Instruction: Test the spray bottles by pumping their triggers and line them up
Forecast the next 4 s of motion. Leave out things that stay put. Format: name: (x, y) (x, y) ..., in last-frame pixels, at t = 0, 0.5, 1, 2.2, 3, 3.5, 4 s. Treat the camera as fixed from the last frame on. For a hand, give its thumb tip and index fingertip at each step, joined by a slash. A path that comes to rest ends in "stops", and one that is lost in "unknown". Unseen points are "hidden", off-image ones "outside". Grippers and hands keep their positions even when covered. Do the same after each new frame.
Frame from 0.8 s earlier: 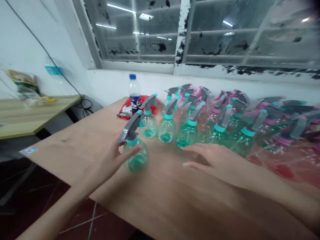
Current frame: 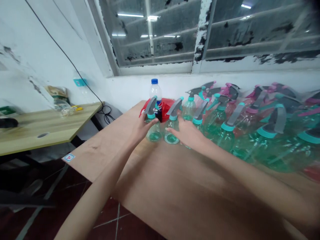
green spray bottle with grey head: (173, 125) (173, 124) (171, 135) outside (314, 171) stops
left hand: (158, 118)/(153, 108) (156, 118)/(154, 111) (139, 116)/(136, 112) outside outside outside outside

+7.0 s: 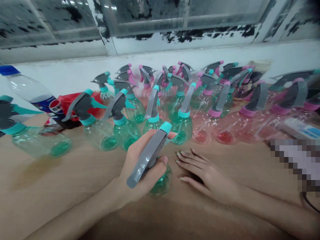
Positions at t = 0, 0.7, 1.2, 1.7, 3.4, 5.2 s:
green spray bottle with grey head: (155, 164) (155, 166) (156, 163) (157, 163) (158, 169) (51, 150)
left hand: (164, 157)/(173, 139) (163, 159)/(169, 154) (165, 157)/(175, 140) (164, 157)/(175, 140) (170, 158)/(160, 138) (69, 145)/(57, 144)

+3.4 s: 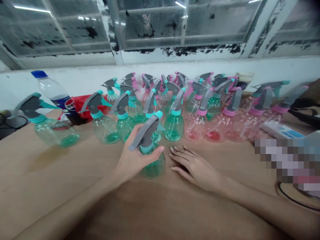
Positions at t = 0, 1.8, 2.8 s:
green spray bottle with grey head: (150, 151) (67, 137) (70, 130)
left hand: (161, 145)/(154, 129) (80, 135)/(70, 134) (84, 134)/(71, 119)
right hand: (175, 168)/(169, 156) (83, 139)/(104, 125) (89, 127)/(100, 119)

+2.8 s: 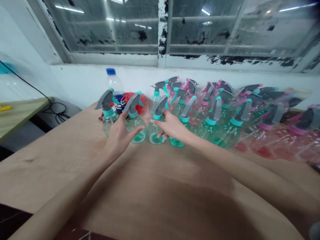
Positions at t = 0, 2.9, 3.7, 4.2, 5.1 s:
green spray bottle with grey head: (134, 121) (190, 111) stops
green spray bottle with grey head: (158, 123) (242, 151) (239, 149) (236, 149) (242, 149)
left hand: (142, 126)/(131, 111) (258, 143)/(262, 133) (256, 141)/(259, 140) (249, 143)/(256, 133) (254, 145)/(263, 137)
right hand: (152, 121)/(156, 114) (255, 171)/(243, 161) stops

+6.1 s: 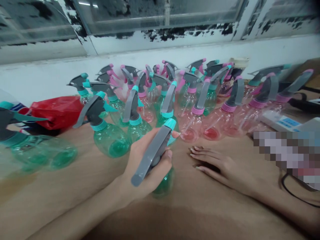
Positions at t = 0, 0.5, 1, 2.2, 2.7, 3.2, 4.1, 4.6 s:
left hand: (169, 152)/(178, 137) (169, 157)/(179, 138) (165, 159)/(175, 150) (164, 159)/(179, 138) (166, 156)/(175, 149) (168, 152)/(178, 136) (167, 158)/(175, 150) (169, 154)/(178, 141)

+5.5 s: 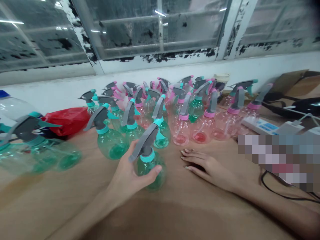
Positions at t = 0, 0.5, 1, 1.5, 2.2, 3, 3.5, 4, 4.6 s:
green spray bottle with grey head: (150, 161) (108, 176) (93, 158) (82, 144) (81, 142) stops
green spray bottle with grey head: (108, 137) (108, 137) (108, 137) (110, 138) (111, 176) (157, 192) (150, 177) (143, 164) (141, 163)
left hand: (157, 163)/(152, 142) (112, 179)/(107, 167) unknown
right hand: (189, 168)/(180, 160) (181, 169)/(175, 162) (107, 156)/(116, 135) (103, 145)/(116, 136) (100, 198)/(119, 165) (154, 226)/(162, 180) (187, 173)/(181, 162) (182, 173)/(175, 161) (184, 173)/(176, 163)

